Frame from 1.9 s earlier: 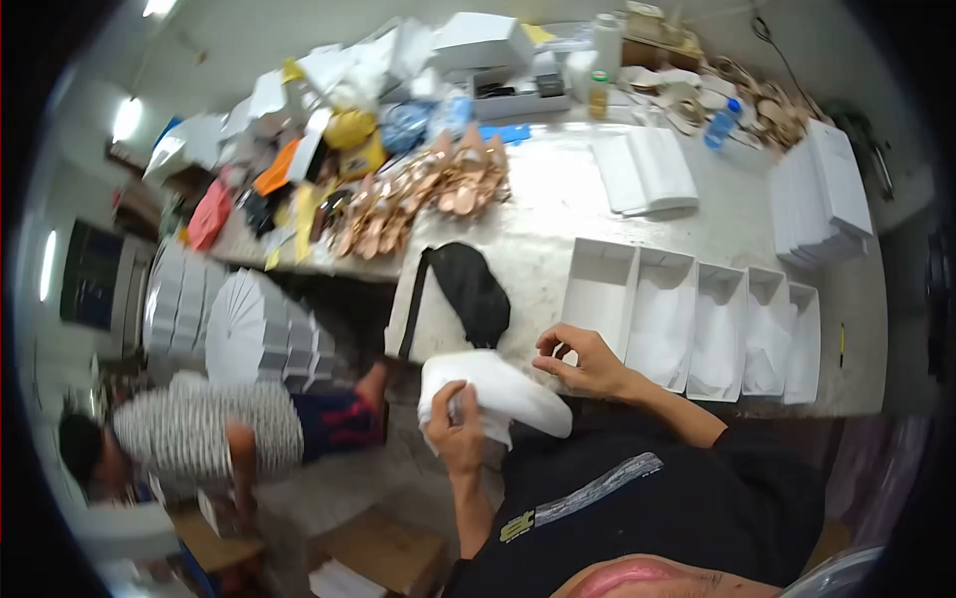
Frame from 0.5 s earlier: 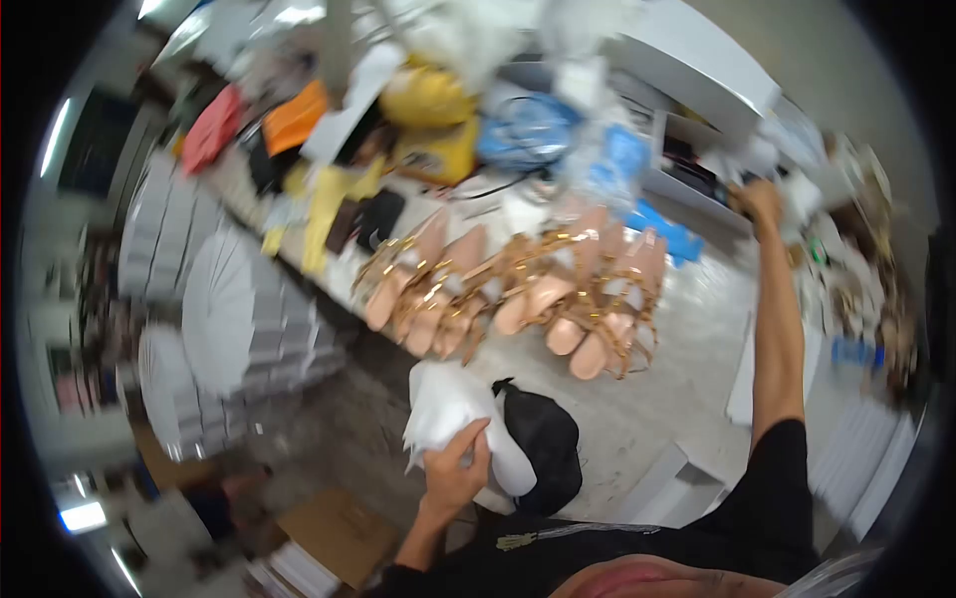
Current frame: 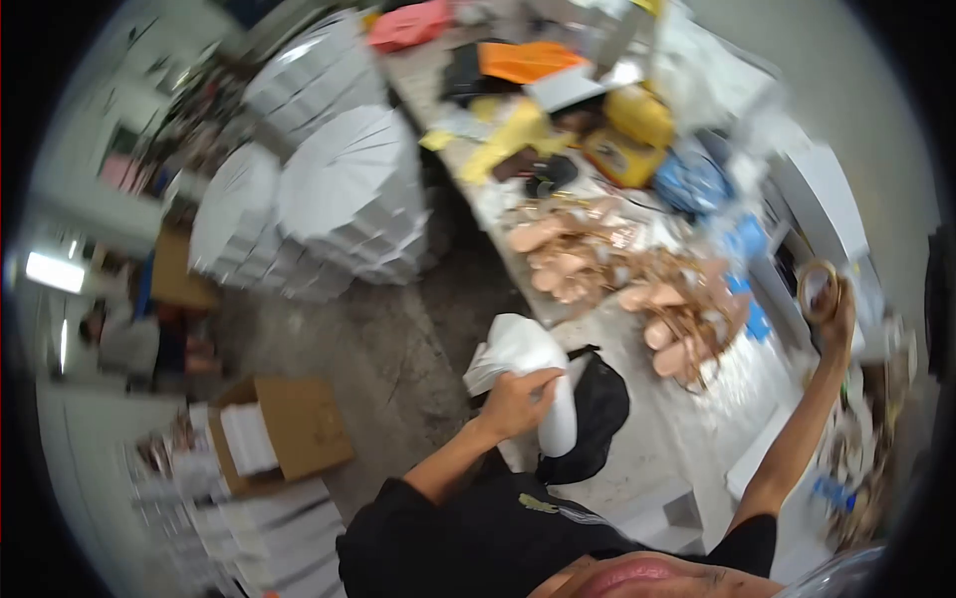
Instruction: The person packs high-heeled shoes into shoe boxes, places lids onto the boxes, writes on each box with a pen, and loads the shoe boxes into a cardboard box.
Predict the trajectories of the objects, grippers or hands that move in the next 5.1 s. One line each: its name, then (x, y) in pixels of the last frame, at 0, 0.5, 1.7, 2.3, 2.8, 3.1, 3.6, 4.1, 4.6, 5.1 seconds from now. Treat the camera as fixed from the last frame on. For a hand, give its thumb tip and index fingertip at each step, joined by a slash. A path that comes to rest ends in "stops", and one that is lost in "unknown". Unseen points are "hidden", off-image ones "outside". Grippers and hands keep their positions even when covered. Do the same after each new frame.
roll of beige masking tape: (817, 292) (164, 459) (231, 565) (206, 490) (216, 435) (220, 523) stops
white tissue paper sheets: (526, 366) (475, 458) (443, 532) (394, 512) (376, 496) (358, 494) outside outside outside outside
left hand: (554, 384)/(562, 372) (469, 466)/(477, 454) (407, 535)/(412, 523) (359, 523)/(362, 512) (339, 503)/(341, 493) (331, 510)/(333, 498) outside outside outside outside
right hand: (840, 277)/(831, 282) (124, 521)/(138, 509) (223, 508)/(234, 499) (214, 442)/(218, 439) (229, 401)/(233, 387) (314, 498)/(324, 493) outside outside outside outside

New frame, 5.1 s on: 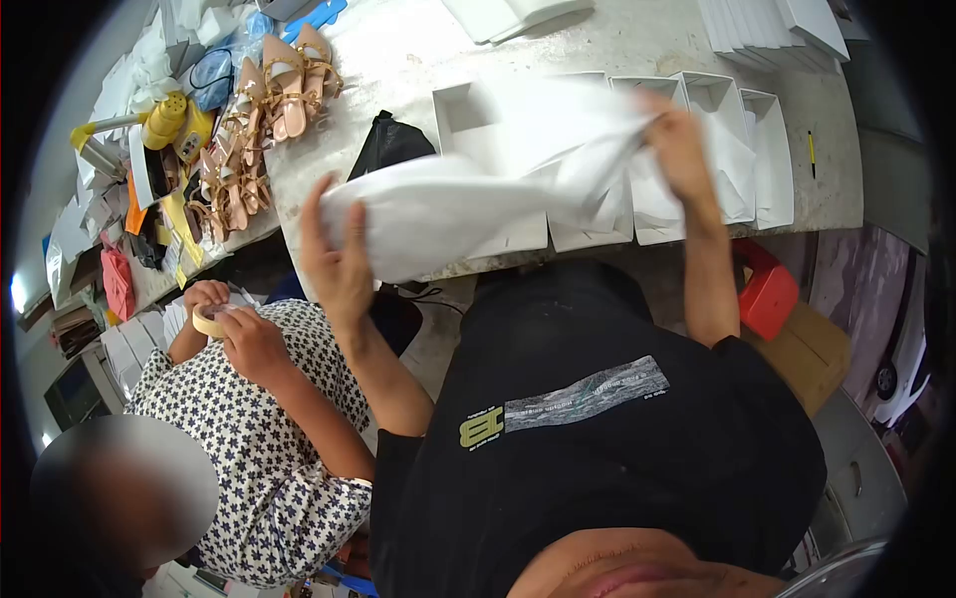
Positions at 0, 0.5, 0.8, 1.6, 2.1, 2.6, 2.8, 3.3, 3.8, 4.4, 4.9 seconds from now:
white tissue paper sheets: (565, 135) (532, 74) (519, 114) (407, 123) outside outside outside outside outside hidden hidden
single white tissue paper sheet: (411, 221) (320, 204) (329, 201) (434, 184) (491, 179) stops
black mesh waist bag: (396, 145) (396, 145) (396, 145) (396, 145) (421, 191) (411, 184) (387, 198) (499, 370) (565, 452) (601, 425) (598, 431)
left hand: (353, 204)/(328, 179) (271, 215)/(272, 191) (286, 179)/(281, 162) (450, 193)/(463, 161) (375, 182)/(364, 193) (345, 265)/(351, 279) (350, 444)/(351, 383) (510, 571)/(473, 577) (608, 518)/(621, 520) (661, 497)/(674, 493) (661, 499)/(672, 496)
right hand: (642, 122)/(625, 103) (607, 34)/(585, 25) (565, 54)/(549, 60) (441, 117)/(441, 103) (436, 43)/(447, 22) (422, 341)/(409, 277) (512, 383)/(437, 300) (663, 496)/(602, 485) (546, 526)/(568, 509) (555, 480)/(532, 496) (536, 484)/(531, 480)

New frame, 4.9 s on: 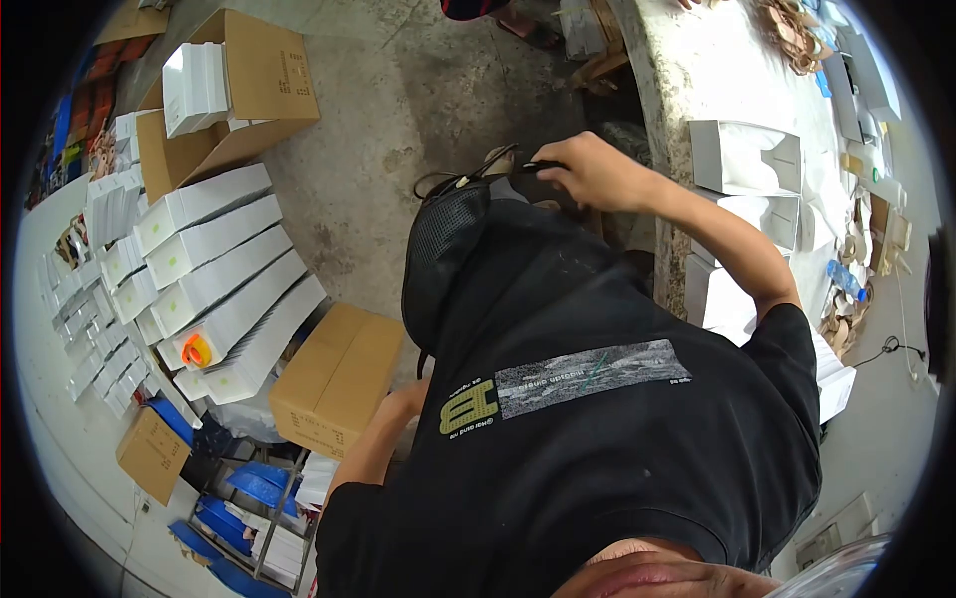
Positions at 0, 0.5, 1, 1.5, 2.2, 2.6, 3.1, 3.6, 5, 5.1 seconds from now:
black mesh waist bag: (445, 257) (429, 274) (409, 302) (393, 335) (399, 339) (409, 331) (407, 352) hidden hidden hidden
left hand: (467, 376)/(459, 389) (462, 388)/(460, 399) (436, 355)/(443, 362) (430, 363)/(439, 366) (430, 364)/(440, 365) (415, 391)/(426, 394) (382, 308)/(406, 291) (560, 313)/(581, 291) (573, 234)/(596, 191) (589, 297)/(636, 248)
right hand: (555, 176)/(541, 168) (575, 240)/(589, 235) (588, 252)/(596, 247) (564, 253)/(571, 246) (562, 273)/(566, 267) (562, 274)/(564, 267) (554, 278)/(554, 271) (553, 286)/(560, 281) (574, 280)/(576, 279) (575, 288)/(571, 282)

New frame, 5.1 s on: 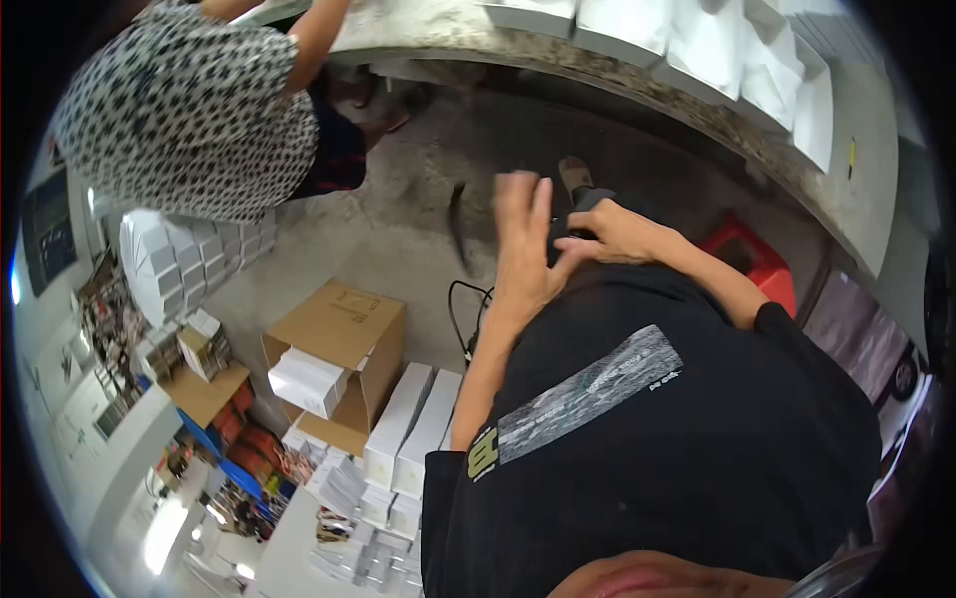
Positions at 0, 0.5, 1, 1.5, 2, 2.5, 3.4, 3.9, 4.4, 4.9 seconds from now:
left hand: (575, 241)/(541, 179) (591, 201)/(592, 211) (645, 254)/(639, 245) (646, 251)/(633, 243) (644, 253)/(628, 210) (653, 277)/(625, 209) (601, 175)/(610, 208) (599, 179)/(590, 208) (604, 187)/(599, 210) (595, 198)/(600, 196)
right hand: (567, 243)/(574, 233) (644, 150)/(609, 171) (660, 162)/(628, 169) (649, 259)/(648, 248) (643, 253)/(645, 248) (640, 265)/(643, 259) (635, 261)/(625, 242) (637, 272)/(617, 243) (628, 275)/(621, 251) (622, 282)/(608, 225)

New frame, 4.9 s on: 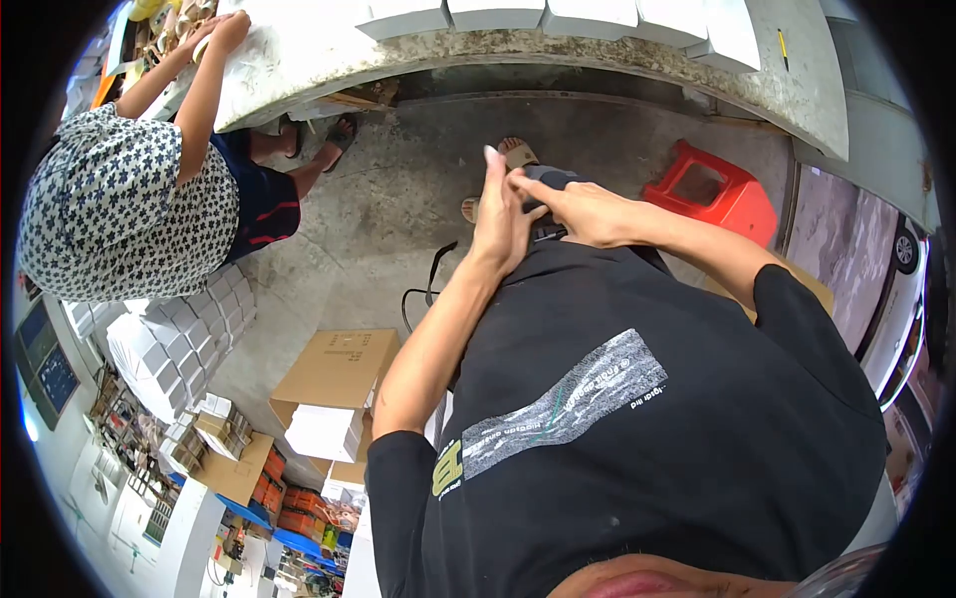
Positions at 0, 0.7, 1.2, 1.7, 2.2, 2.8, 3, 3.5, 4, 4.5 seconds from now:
left hand: (483, 151)/(508, 155) (410, 306)/(394, 292) (427, 304)/(435, 290) (425, 299)/(419, 298) (432, 316)/(429, 301) (442, 320)/(436, 315) (433, 319)/(426, 312) (441, 312)/(436, 309) (457, 317)/(446, 312) (457, 316)/(447, 314)
right hand: (562, 236)/(525, 181) (625, 235)/(634, 226) (589, 188)/(582, 179) (449, 304)/(451, 280) (442, 305)/(440, 285) (453, 317)/(444, 294) (462, 308)/(448, 286) (447, 311)/(442, 291) (458, 303)/(458, 284) (455, 301)/(470, 287)

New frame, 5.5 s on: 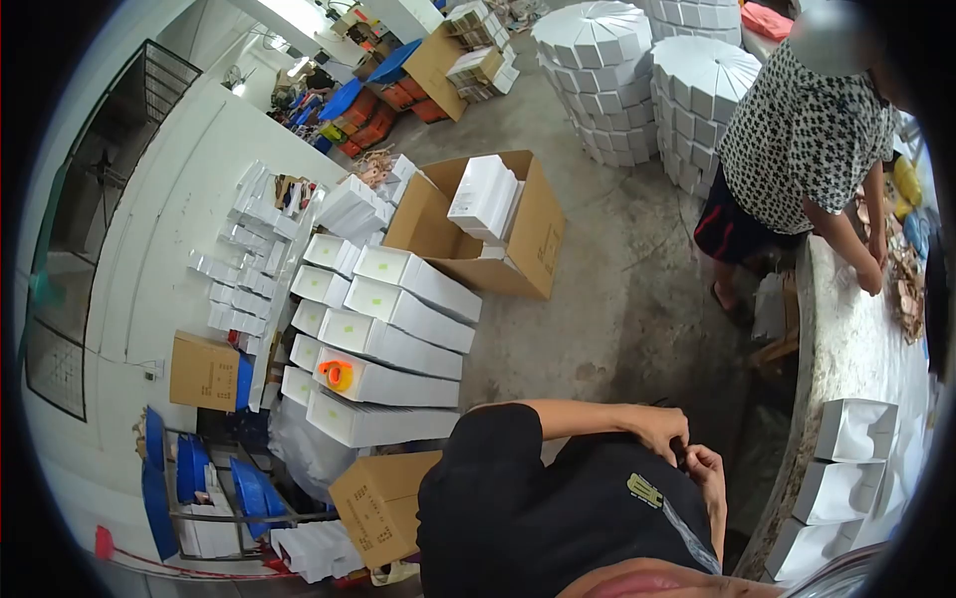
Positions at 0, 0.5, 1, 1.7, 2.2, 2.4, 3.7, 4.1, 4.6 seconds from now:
left hand: (666, 470)/(676, 451) (665, 470)/(670, 457) (665, 469)/(673, 455) (674, 466)/(672, 462) (677, 473)/(677, 470) (678, 470)/(680, 463) (657, 443)/(661, 436) (655, 447)/(656, 437) (663, 464)/(662, 453)
right hand: (687, 451)/(684, 461) (686, 456)/(678, 460) (670, 473)/(676, 471) (680, 475)/(683, 470) (679, 478)/(678, 468) (686, 477)/(690, 474) (656, 450)/(661, 445) (673, 464)/(670, 446) (701, 519)/(699, 503)

